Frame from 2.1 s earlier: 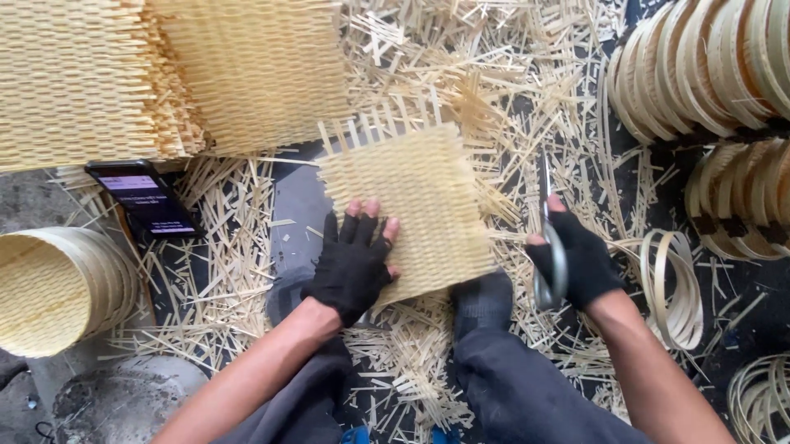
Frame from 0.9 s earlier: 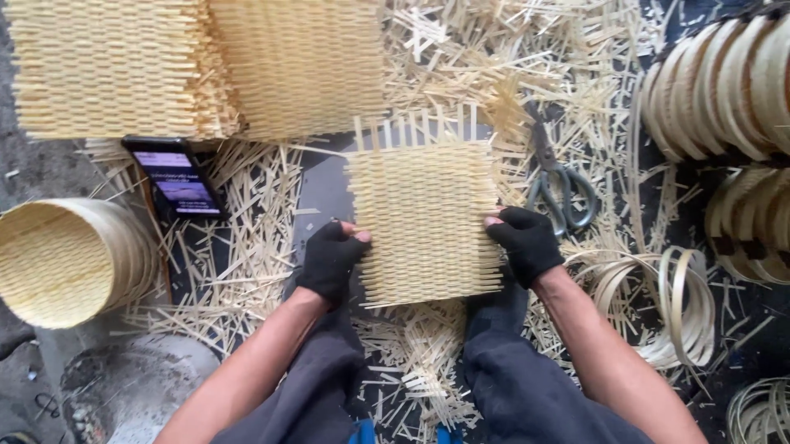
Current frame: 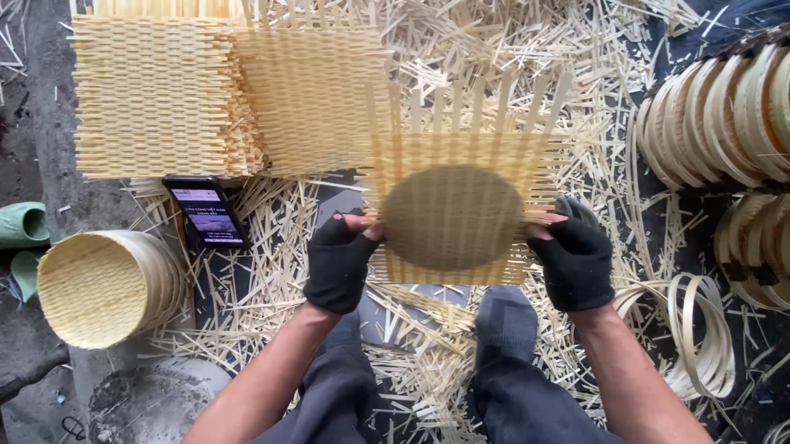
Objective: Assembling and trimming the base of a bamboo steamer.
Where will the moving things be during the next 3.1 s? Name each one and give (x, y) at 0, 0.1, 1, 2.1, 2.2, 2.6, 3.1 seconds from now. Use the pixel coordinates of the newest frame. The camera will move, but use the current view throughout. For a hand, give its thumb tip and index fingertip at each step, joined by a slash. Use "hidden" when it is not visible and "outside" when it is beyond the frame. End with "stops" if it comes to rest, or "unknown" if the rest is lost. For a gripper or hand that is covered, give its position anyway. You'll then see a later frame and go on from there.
woven bamboo mat: (454, 203) (452, 205) (446, 233) (449, 226) (448, 222) (451, 214) (446, 238)
left hand: (379, 230)/(375, 229) (377, 230)/(374, 230) (391, 234)/(395, 219) (432, 291)/(440, 232) (435, 299)/(441, 230) (438, 293)/(443, 234) (441, 283)/(439, 240)
right hand: (534, 231)/(535, 218) (531, 234)/(532, 221) (483, 270)/(486, 283) (447, 291)/(448, 248) (445, 296)/(448, 245) (437, 292)/(449, 245) (660, 348)/(679, 340)

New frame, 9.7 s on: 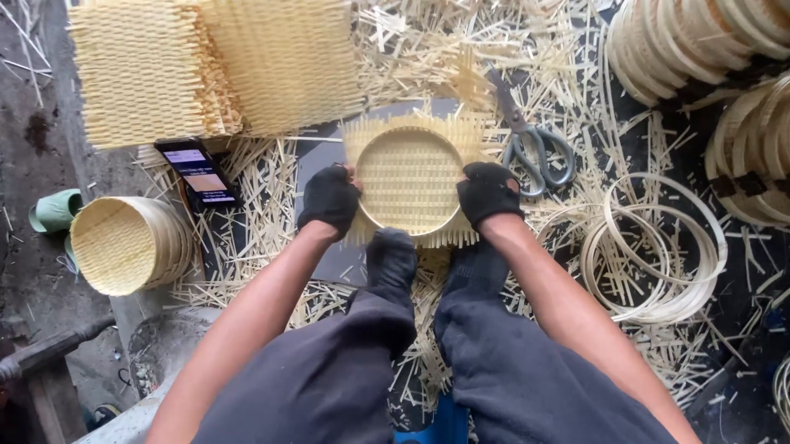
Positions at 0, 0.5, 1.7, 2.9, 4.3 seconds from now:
left hand: (360, 182)/(356, 171) (364, 175)/(362, 148) (383, 133)/(360, 141) (387, 150)/(387, 129) (391, 112)/(390, 121)
right hand: (463, 176)/(465, 180) (456, 181)/(447, 137) (446, 134)/(448, 139) (427, 139)/(428, 121) (412, 110)/(422, 123)

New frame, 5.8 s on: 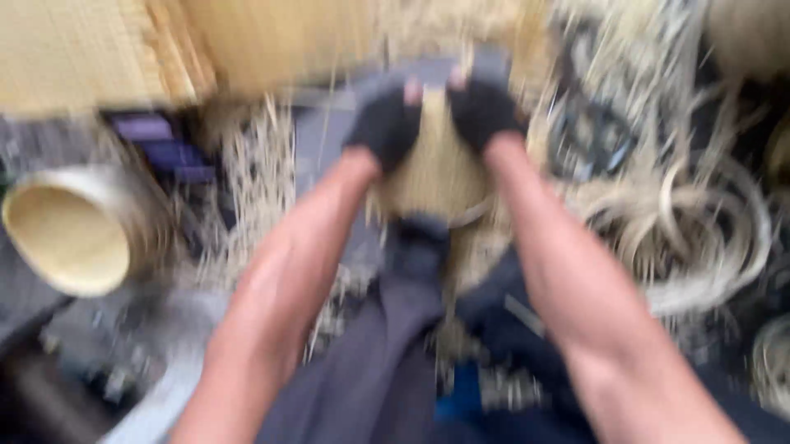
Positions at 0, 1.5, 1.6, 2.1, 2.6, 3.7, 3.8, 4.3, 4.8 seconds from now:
woven bamboo mat: (434, 160) (415, 188) (416, 189) (432, 185) (424, 204) (447, 282) (433, 270) (417, 191) (421, 201)
thin bamboo ring: (434, 160) (415, 188) (416, 187) (430, 181) (424, 204) (446, 286) (426, 272) (424, 209) (424, 215)
left hand: (414, 122)/(411, 134) (427, 113)/(423, 123) (436, 124)/(430, 127) (415, 116)/(410, 127) (403, 132)/(404, 141) (398, 174)/(411, 183) (369, 173)/(376, 167) (370, 235)/(338, 185) (376, 234)/(346, 188)
right hand: (450, 79)/(457, 98) (468, 184)/(478, 178) (450, 145)/(456, 129) (451, 113)/(455, 127) (498, 147)/(507, 142) (474, 256)/(450, 236) (441, 266)/(433, 225) (433, 246)/(413, 200) (434, 241)/(412, 211)

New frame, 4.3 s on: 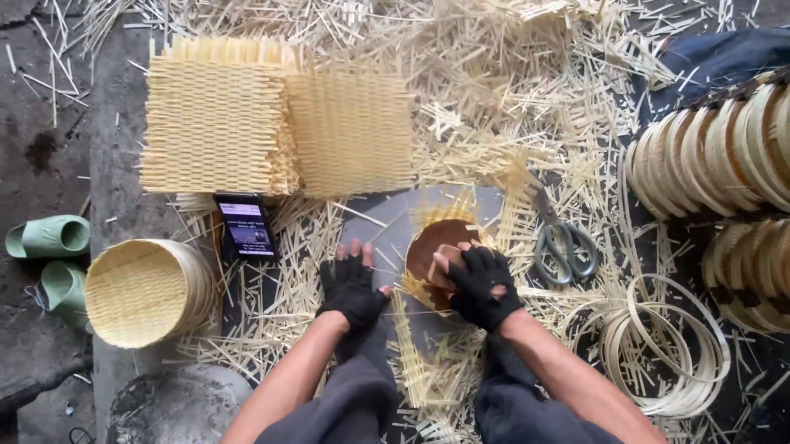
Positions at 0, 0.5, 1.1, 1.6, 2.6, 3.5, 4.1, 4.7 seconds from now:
large metal scissors: (557, 234) (557, 234) (557, 234) (557, 234) (559, 268) (512, 304) (489, 286) (486, 286)
woven bamboo mat: (442, 247) (445, 254) (418, 255) (422, 275) (374, 268) (354, 260) (389, 281) (399, 289)
thin bamboo ring: (447, 261) (447, 267) (417, 268) (418, 284) (374, 279) (356, 272) (384, 297) (389, 305)
round wooden mold with block handle: (444, 259) (446, 264) (421, 265) (423, 289) (378, 279) (360, 269) (389, 297) (395, 303)
left hand: (389, 291)/(365, 245) (394, 291)/(370, 248) (406, 280)/(392, 248) (352, 278)/(335, 251) (379, 280)/(378, 259) (380, 278)/(389, 262) (376, 280)/(393, 267) (369, 278)/(393, 270)
right hand: (452, 296)/(440, 252) (453, 292)/(440, 260) (440, 303)/(440, 252) (488, 278)/(478, 261) (549, 291)/(563, 270) (499, 337)/(521, 301) (477, 312)/(501, 282) (477, 307)/(503, 281)

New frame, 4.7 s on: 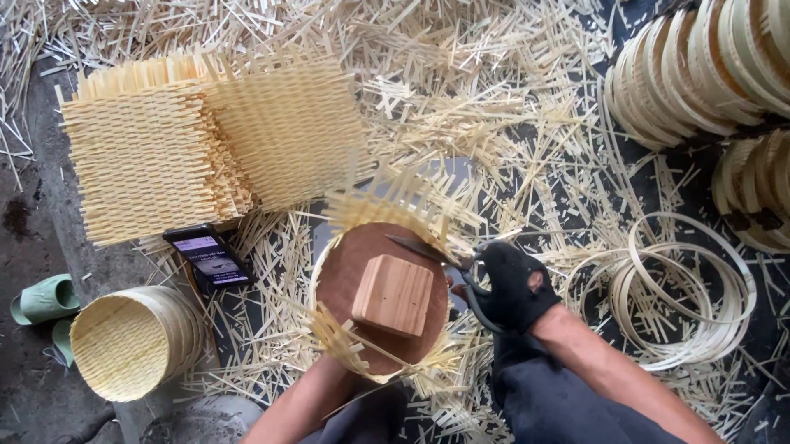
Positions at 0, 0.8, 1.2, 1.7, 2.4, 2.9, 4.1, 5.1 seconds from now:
large metal scissors: (459, 269) (448, 260) (425, 247) (428, 246) (431, 249) (437, 242) (442, 249) (458, 254)
woven bamboo mat: (385, 281) (365, 285) hidden hidden hidden hidden hidden hidden
left hand: (349, 279)/(377, 262) (342, 276)/(394, 256) unknown
right hand: (457, 291)/(481, 257) (471, 280)/(476, 252) (467, 277)/(457, 261) (464, 279)/(462, 268) (455, 277)/(452, 257) (475, 274)/(472, 260) (500, 247)/(485, 245) (520, 266)/(511, 260)

